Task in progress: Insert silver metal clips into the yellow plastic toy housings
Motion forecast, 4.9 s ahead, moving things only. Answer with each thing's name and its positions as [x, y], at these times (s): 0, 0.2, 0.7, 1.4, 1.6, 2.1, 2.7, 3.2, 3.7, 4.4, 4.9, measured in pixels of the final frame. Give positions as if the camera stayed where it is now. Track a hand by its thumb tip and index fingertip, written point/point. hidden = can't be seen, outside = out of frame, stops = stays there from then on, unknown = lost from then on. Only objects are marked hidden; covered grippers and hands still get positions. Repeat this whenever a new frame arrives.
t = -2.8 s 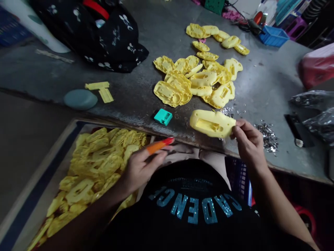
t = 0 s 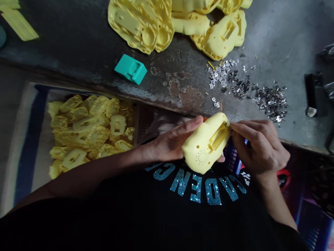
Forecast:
yellow plastic toy housing: [207, 143] [206, 142] [212, 146] [218, 146] [198, 150] [177, 110] [190, 115] [197, 118] [202, 126] [208, 134] [209, 134]
small silver metal clip: hidden hidden hidden hidden hidden hidden hidden [229, 109] [226, 119] [219, 128] [226, 130]
left hand: [207, 121]/[228, 134] [206, 120]/[224, 131] [217, 141]/[226, 123] [198, 161]/[217, 110] [188, 166]/[198, 100] [166, 106]/[184, 93] [183, 106]/[197, 100] [188, 102]/[209, 107] [198, 109]/[215, 116] [207, 116]/[225, 118] [208, 118]/[222, 122]
right hand: [233, 133]/[229, 123] [231, 133]/[228, 123] [225, 135]/[224, 125] [215, 130]/[217, 127] [199, 134]/[196, 131] [223, 94]/[225, 94] [219, 93]/[221, 96] [232, 111]/[230, 109] [227, 120]/[227, 117] [224, 136]/[210, 133] [230, 136]/[224, 131]

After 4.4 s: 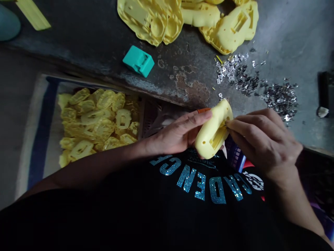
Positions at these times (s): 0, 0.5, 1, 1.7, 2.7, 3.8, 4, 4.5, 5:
yellow plastic toy housing: [214, 129] [215, 129] [215, 126] [221, 131] [219, 134] [223, 134] [221, 135] [221, 137] [219, 135]
small silver metal clip: [225, 123] [233, 126] [230, 125] [230, 128] [231, 129] [231, 132] [231, 133] [231, 134] [231, 129]
left hand: [215, 109]/[232, 114] [215, 112]/[228, 118] [215, 113]/[220, 112] [226, 119]/[225, 116] [221, 118]/[226, 121] [228, 134]/[224, 116] [224, 127]/[223, 118] [227, 129]/[226, 119] [220, 121]/[223, 120]
right hand: [230, 132]/[217, 127] [236, 133]/[231, 125] [230, 128]/[235, 124] [231, 130]/[236, 133] [232, 131]/[236, 134] [228, 132]/[232, 134] [231, 136]/[236, 138] [233, 136]/[237, 138] [232, 131]/[235, 132]

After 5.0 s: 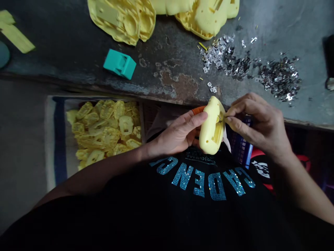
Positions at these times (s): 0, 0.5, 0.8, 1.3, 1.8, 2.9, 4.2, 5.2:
yellow plastic toy housing: [212, 126] [211, 127] [214, 126] [214, 129] [214, 128] [208, 119] [211, 128] [212, 126]
small silver metal clip: [223, 118] [220, 120] [223, 122] [225, 125] [224, 123] hidden [222, 120] hidden
left hand: [208, 111]/[216, 111] [206, 110]/[222, 111] [214, 122]/[214, 108] [212, 117]/[221, 109] [212, 114]/[220, 111] [206, 109]/[208, 103] [209, 106]/[228, 116] [210, 109]/[223, 113]
right hand: [225, 120]/[227, 121] [228, 126]/[218, 124] [223, 126]/[224, 125] [226, 127]/[230, 130] [226, 124]/[227, 125] [244, 99]/[246, 103] [227, 125]/[218, 125] [226, 125]/[227, 112]

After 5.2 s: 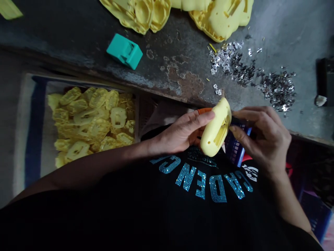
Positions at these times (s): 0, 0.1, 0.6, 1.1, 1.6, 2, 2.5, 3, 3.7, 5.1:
yellow plastic toy housing: [216, 128] [217, 127] [223, 129] [188, 99] [187, 99] [200, 107] [213, 121] [212, 127] [214, 127] [132, 117]
small silver metal clip: hidden hidden hidden hidden [237, 100] [235, 107] [240, 116] [224, 116] [225, 115] hidden
left hand: [218, 111]/[227, 116] [221, 117]/[226, 112] [222, 137]/[226, 120] [179, 86]/[193, 79] [176, 86]/[195, 88] [194, 95]/[209, 99] [214, 103]/[225, 111] [209, 106]/[225, 117] [211, 105]/[226, 116] [128, 119]/[123, 105]
right hand: [228, 128]/[232, 115] [223, 130]/[229, 106] [225, 126]/[240, 103] [226, 98]/[223, 96] [239, 103]/[234, 103] [238, 110]/[235, 108] [238, 118]/[240, 118] [226, 117]/[225, 117] [227, 114]/[236, 113] [225, 40]/[218, 34]

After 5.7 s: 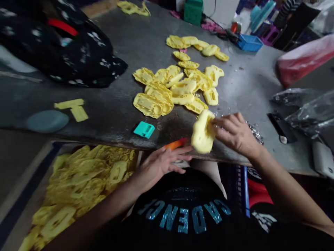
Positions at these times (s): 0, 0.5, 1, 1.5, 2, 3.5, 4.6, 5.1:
yellow plastic toy housing: [204, 132] [198, 163] [203, 169] [204, 168] [208, 176] [208, 181] stops
small silver metal clip: hidden hidden [255, 150] [240, 149] [224, 161] [218, 163] stops
left hand: [170, 147]/[184, 147] [196, 143]/[206, 152] [196, 153]/[210, 157] [201, 149]/[219, 162] [207, 157]/[224, 169] [210, 160]/[224, 171] [212, 160]/[222, 166] [211, 160]/[222, 168]
right hand: [215, 129]/[209, 130] [249, 155]/[247, 155] [256, 153]/[254, 150] [242, 152]/[241, 151] [225, 166]/[224, 164] [227, 168]/[217, 163] [219, 165]/[220, 167] [219, 162]/[220, 164]

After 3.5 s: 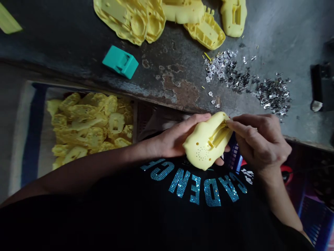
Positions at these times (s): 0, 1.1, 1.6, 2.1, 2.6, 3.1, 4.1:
yellow plastic toy housing: [208, 141] [209, 141] [208, 140] [209, 136] [211, 140] [190, 136] [205, 129]
left hand: [215, 116]/[230, 133] [218, 116]/[228, 127] [216, 116]/[227, 130] [214, 116]/[225, 117] [218, 136]/[209, 148] unknown
right hand: [234, 130]/[224, 122] [226, 125]/[226, 128] [225, 122]/[226, 124] [223, 127]/[222, 114] [223, 133]/[228, 123] [197, 124]/[196, 123] [220, 116]/[221, 121]

